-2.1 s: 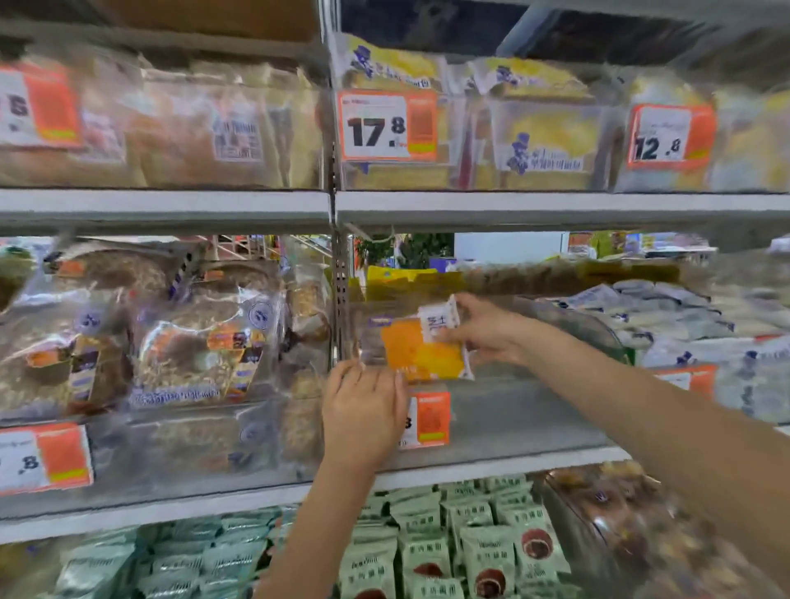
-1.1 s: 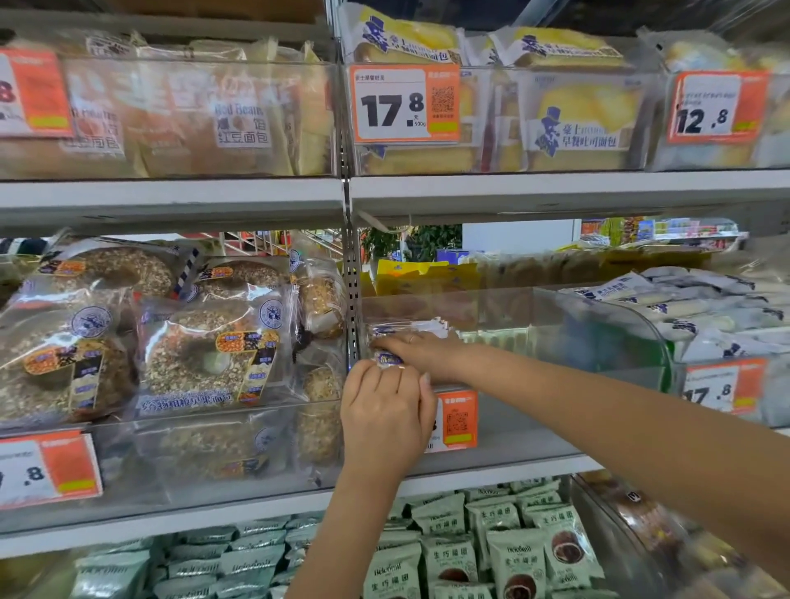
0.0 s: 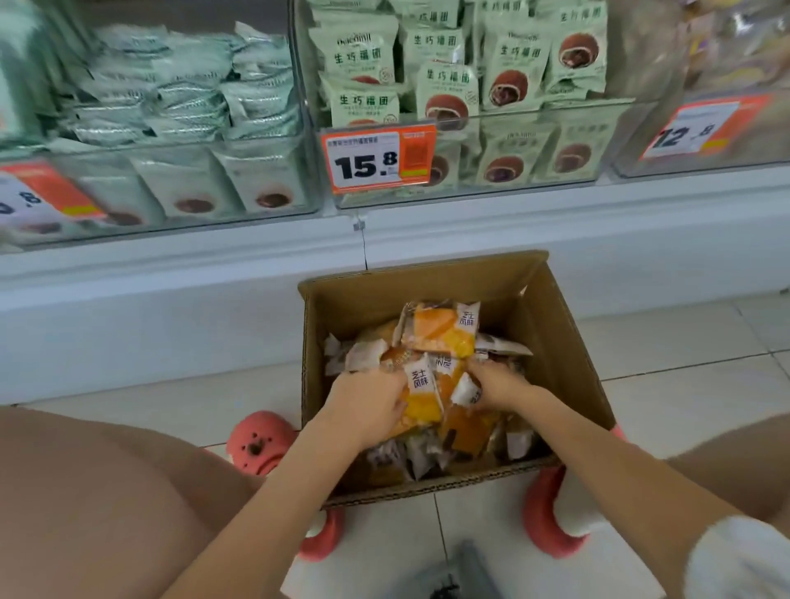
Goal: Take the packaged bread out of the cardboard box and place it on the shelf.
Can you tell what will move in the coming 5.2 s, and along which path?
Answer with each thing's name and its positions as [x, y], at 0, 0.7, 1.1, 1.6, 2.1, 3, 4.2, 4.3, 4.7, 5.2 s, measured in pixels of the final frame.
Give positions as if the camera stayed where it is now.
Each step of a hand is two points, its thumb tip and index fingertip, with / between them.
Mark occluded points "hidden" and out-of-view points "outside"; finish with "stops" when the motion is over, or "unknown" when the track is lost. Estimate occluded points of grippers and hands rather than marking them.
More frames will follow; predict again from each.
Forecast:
orange packaged toast bread: [467, 414] [455, 364] [454, 370] [443, 268] hidden outside hidden hidden hidden hidden
orange packaged toast bread: [416, 394] [433, 471] [433, 471] [433, 471] hidden hidden [408, 398] [402, 404] [398, 430] [404, 377]
left hand: [407, 387]/[406, 373] [398, 340]/[418, 352] [382, 343]/[402, 371] [349, 203]/[347, 228] unknown
right hand: [464, 409]/[458, 368] [507, 320]/[485, 334] [518, 334]/[504, 362] [490, 234]/[492, 211] unknown

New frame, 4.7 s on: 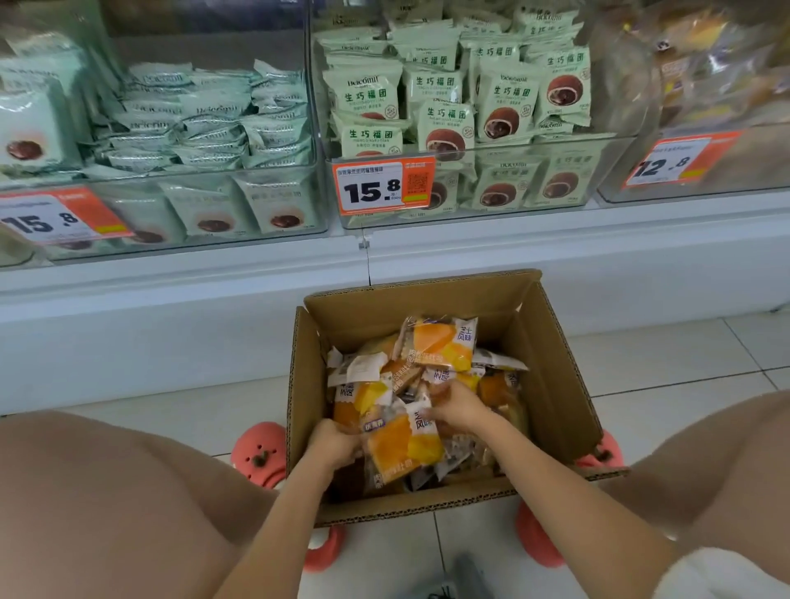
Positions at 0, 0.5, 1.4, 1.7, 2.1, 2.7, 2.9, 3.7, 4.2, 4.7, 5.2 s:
orange packaged toast bread: [399, 441] [405, 387] [427, 199] hidden outside outside hidden hidden hidden hidden hidden
orange packaged toast bread: [438, 342] [438, 342] [438, 342] [438, 342] [438, 342] [438, 342] [438, 342] [436, 342] [437, 349] [432, 373] [417, 311]
left hand: [367, 436]/[364, 440] [341, 364]/[358, 377] [323, 127]/[331, 150] outside outside outside [434, 84]/outside [422, 398]/[419, 393] [391, 342]/[371, 331] [365, 329]/[393, 361] [321, 279]/[361, 316]
right hand: [417, 414]/[430, 399] [443, 347]/[435, 353] [436, 229]/[405, 131] outside outside outside outside [439, 350]/[475, 334] [457, 344]/[460, 328] [499, 338]/[483, 370] [549, 268]/[529, 305]

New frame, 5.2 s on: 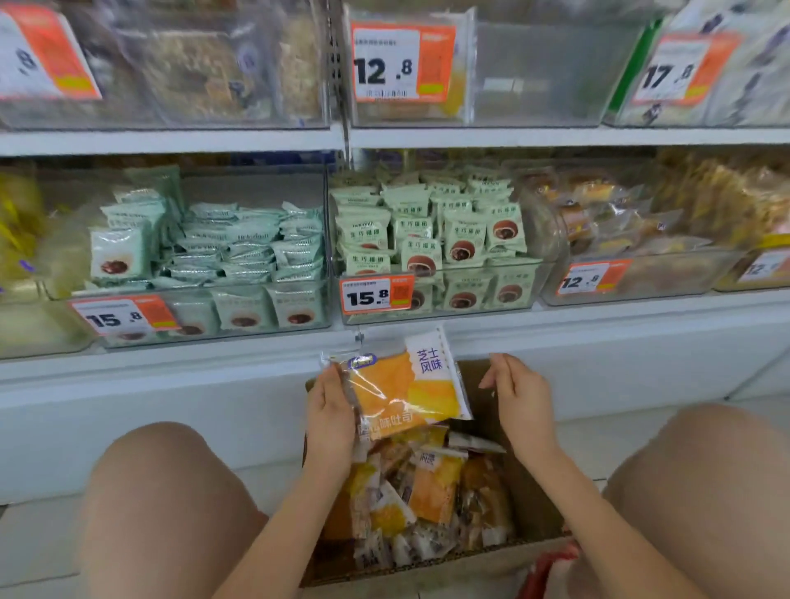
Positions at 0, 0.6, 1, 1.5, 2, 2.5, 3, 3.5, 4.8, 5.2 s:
orange packaged toast bread: [400, 385] [417, 228] [482, 13] [412, 6] [418, 65] [433, 60] stops
orange packaged toast bread: [432, 484] [432, 484] [432, 484] [432, 484] [432, 484] [432, 484] [432, 484] [425, 468] [510, 403] [517, 317]
left hand: [328, 361]/[357, 391] [323, 190]/[359, 212] outside outside [437, 23]/outside [423, 96]/[419, 99] [403, 441]/[395, 433] [392, 476]/[390, 472] [435, 352]/[463, 378] [431, 292]/[452, 312]
right hand: [499, 354]/[487, 383] [493, 194]/[479, 218] [446, 19]/outside [388, 20]/[404, 2] outside/[464, 3] outside [452, 461]/[452, 436] [435, 492]/[442, 437] [531, 350]/[508, 350] [531, 289]/[525, 279]

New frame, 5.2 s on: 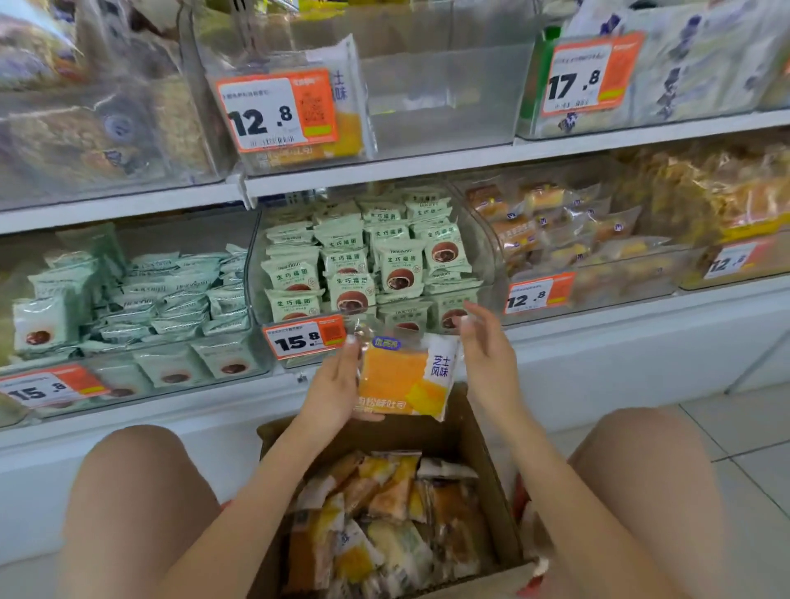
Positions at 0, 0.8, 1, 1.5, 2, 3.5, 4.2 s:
orange packaged toast bread: [404, 373] outside outside [386, 75] [388, 76] hidden hidden
orange packaged toast bread: [315, 543] hidden hidden hidden hidden [322, 529] [351, 493]
left hand: [351, 335]/[372, 355] [312, 64]/[294, 55] [308, 63]/[292, 59] [309, 63]/[297, 70] [310, 68]/[299, 70] [342, 547]/[292, 493] [348, 482]/[356, 472]
right hand: [458, 321]/[456, 308] outside outside [386, 82]/[382, 53] [378, 71]/[382, 40] [357, 575]/[360, 556] [356, 490]/[353, 478]

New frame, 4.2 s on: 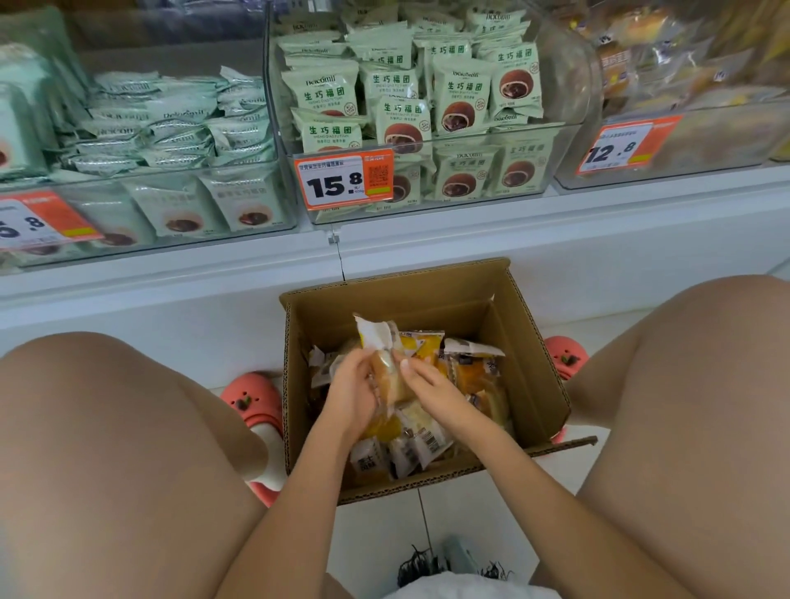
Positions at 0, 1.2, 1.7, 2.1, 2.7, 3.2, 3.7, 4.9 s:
orange packaged toast bread: [384, 364] [393, 365] [417, 369] [440, 363] [419, 364] [427, 379] [429, 268] outside
left hand: [385, 351]/[390, 344] [381, 346]/[400, 317] [364, 338]/[379, 369] [397, 357]/[411, 370] [358, 348]/[374, 371] [459, 357]/[447, 347] [415, 236]/[424, 242] outside
right hand: [398, 357]/[388, 349] [446, 331]/[432, 339] [480, 339]/[461, 351] [509, 331]/[490, 340] [488, 341]/[470, 347] [425, 299]/[419, 311] [425, 258]/[430, 230] outside

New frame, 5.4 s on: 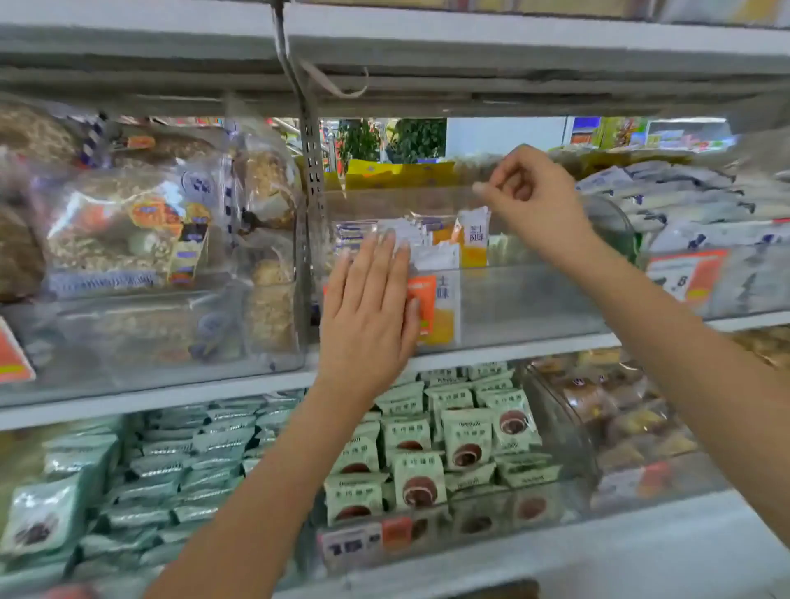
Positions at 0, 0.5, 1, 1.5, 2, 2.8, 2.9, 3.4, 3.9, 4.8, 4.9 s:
orange packaged toast bread: outside outside outside outside outside outside outside outside [556, 156] [456, 252] [456, 250]
left hand: [409, 292]/[394, 246] outside outside outside outside outside outside outside [427, 254]/[409, 251] [418, 249]/[403, 275] [417, 247]/[402, 276]
right hand: [474, 188]/[493, 187] outside outside outside outside outside outside outside [555, 162]/[581, 121] [452, 253]/[451, 223] [458, 250]/[449, 212]

